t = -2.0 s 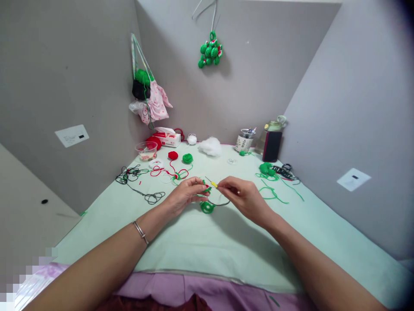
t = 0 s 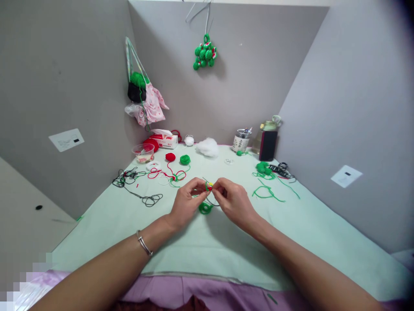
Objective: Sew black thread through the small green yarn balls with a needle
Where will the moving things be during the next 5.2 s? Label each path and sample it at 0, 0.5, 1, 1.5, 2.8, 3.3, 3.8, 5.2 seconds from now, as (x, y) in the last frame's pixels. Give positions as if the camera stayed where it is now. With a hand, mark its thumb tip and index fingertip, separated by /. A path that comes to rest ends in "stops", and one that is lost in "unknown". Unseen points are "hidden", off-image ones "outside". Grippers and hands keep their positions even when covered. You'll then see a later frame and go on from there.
sewing needle: (212, 187) (211, 185) (211, 183) (211, 181) (270, 163) (277, 167) (277, 161) (215, 186)
black sewing thread: (213, 204) (216, 204) (217, 204) (217, 203) (239, 180) (241, 180) (242, 182) (220, 200)
left hand: (211, 191)/(208, 189) (199, 175)/(197, 177) (205, 188)/(206, 184) (207, 188)/(208, 186) (208, 191)/(208, 189) (205, 188)/(205, 185) (204, 184)/(203, 181) (207, 186)/(207, 190)
right hand: (215, 191)/(215, 196) (213, 185)/(215, 189) (211, 187)/(212, 189) (215, 181)/(215, 187) (269, 163)/(274, 164) (275, 165)/(281, 167) (275, 160)/(277, 157) (221, 186)/(217, 190)

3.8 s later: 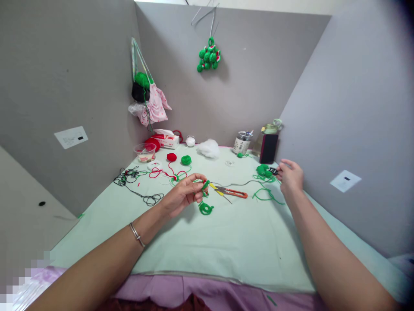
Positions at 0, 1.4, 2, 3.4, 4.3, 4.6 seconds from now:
small green and red yarn balls: (205, 186) (210, 187) (209, 189) (208, 188) (195, 179) (201, 181)
sewing needle: (279, 163) (217, 187) (216, 187) (211, 187) (361, 143) (301, 162)
black sewing thread: (243, 183) (222, 201) (219, 200) (213, 201) (271, 164) (254, 180)
left hand: (207, 185)/(205, 182) (210, 187)/(209, 190) (210, 188)/(207, 193) (212, 190)/(208, 192) (197, 180)/(191, 181) (202, 182)/(198, 182)
right hand: (276, 163)/(279, 160) (223, 187)/(219, 190) (223, 188)/(220, 193) (216, 192)/(211, 193) (357, 147)/(352, 155) (304, 150)/(306, 154)

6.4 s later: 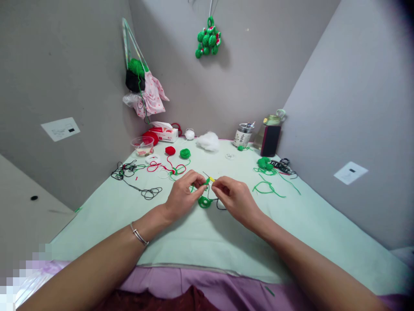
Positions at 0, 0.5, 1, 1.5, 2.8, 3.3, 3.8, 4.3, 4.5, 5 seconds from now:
small green and red yarn balls: (206, 183) (207, 181) (211, 180) (208, 184) (209, 186) (204, 183) (195, 174) (206, 182) stops
sewing needle: (211, 184) (209, 183) hidden hidden hidden (219, 178) (324, 133) (211, 183) stops
black sewing thread: (219, 204) (221, 202) (222, 201) (220, 203) (217, 202) (217, 195) (250, 169) (219, 199) stops
left hand: (205, 186)/(205, 186) (206, 185)/(206, 185) (211, 180)/(211, 188) (211, 187)/(206, 187) (210, 187)/(207, 187) (205, 184)/(200, 183) (197, 175)/(191, 173) (208, 183)/(201, 182) stops
right hand: (214, 188)/(213, 193) (210, 185)/(212, 189) (213, 183)/(212, 185) (211, 181)/(211, 185) (213, 185)/(206, 183) (231, 169)/(228, 172) (317, 140)/(315, 145) (217, 184)/(214, 189) stops

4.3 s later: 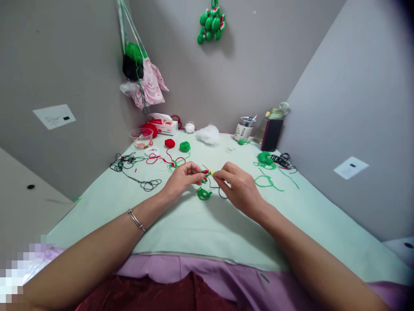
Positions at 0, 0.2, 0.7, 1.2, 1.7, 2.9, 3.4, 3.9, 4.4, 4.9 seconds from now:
small green and red yarn balls: (206, 174) (205, 173) (206, 174) (205, 171) (207, 170) (210, 175) (208, 178) (206, 176) (191, 162) (211, 172)
sewing needle: (212, 175) (212, 175) (211, 176) (209, 175) hidden hidden hidden (212, 178) (409, 115) hidden
black sewing thread: (219, 191) (218, 191) (217, 191) (217, 194) (216, 192) (221, 192) (217, 193) (209, 185) (283, 157) (224, 189)
left hand: (208, 175)/(201, 174) (207, 175)/(200, 174) (208, 175)/(200, 175) (202, 175)/(203, 177) (202, 174)/(205, 176) (209, 177)/(209, 175) (213, 179)/(206, 178) (207, 177)/(202, 177) (191, 163)/(186, 164) (211, 175)/(209, 174)
right hand: (217, 176)/(214, 181) (217, 177)/(214, 181) (216, 177)/(213, 183) (211, 178)/(210, 182) (212, 175)/(210, 179) (214, 175)/(218, 178) (214, 180)/(207, 183) (217, 181)/(214, 186) (413, 112)/(374, 129) (216, 173)/(215, 179)

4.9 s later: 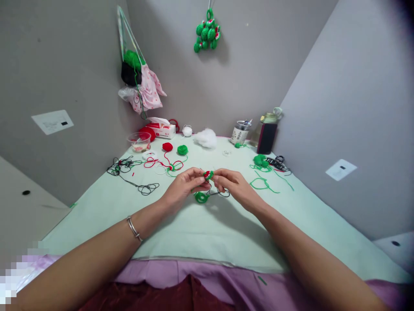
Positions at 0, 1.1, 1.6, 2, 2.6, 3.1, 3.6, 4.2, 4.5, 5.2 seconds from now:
small green and red yarn balls: (208, 175) (202, 174) (202, 175) (203, 177) (205, 177) (209, 179) (211, 184) (204, 178) (205, 176) (209, 174)
sewing needle: hidden (211, 177) (210, 179) (210, 179) (210, 177) (211, 173) (223, 168) (284, 167) hidden hidden
black sewing thread: (221, 193) (215, 192) (219, 198) (218, 198) (220, 196) (215, 197) (217, 194) (245, 172) (242, 177) (226, 194)
left hand: (208, 179)/(206, 178) (203, 174)/(199, 172) (205, 175)/(199, 176) (206, 180)/(202, 177) (205, 180)/(206, 178) (204, 182)/(208, 181) (211, 187)/(211, 185) (207, 179)/(206, 179) (206, 179)/(205, 177) (203, 171)/(204, 172)
right hand: (213, 177)/(212, 183) (218, 178)/(215, 182) (218, 182)/(216, 186) (217, 184)/(214, 188) (211, 179)/(212, 184) (209, 182)/(212, 183) (224, 165)/(224, 168) (290, 148)/(283, 146) unknown

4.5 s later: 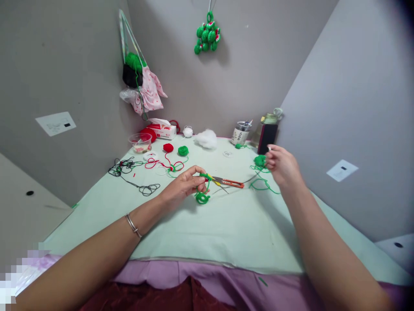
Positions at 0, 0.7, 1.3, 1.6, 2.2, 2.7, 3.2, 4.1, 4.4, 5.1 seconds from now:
small green and red yarn balls: (205, 177) (209, 174) (210, 176) (209, 180) (200, 173) (203, 177) (204, 178) (210, 182) (209, 182) (213, 188)
black sewing thread: (242, 177) (226, 195) (225, 196) (226, 197) (226, 194) (217, 191) (217, 192) (223, 193) (223, 193) (221, 196)
left hand: (207, 179)/(205, 177) (203, 172)/(204, 173) (201, 173)/(203, 174) (203, 183)/(210, 179) (204, 176)/(200, 174) (207, 179)/(202, 180) (208, 181)/(202, 182) (208, 183)/(210, 185) (209, 183)/(211, 185) (212, 189)/(212, 190)

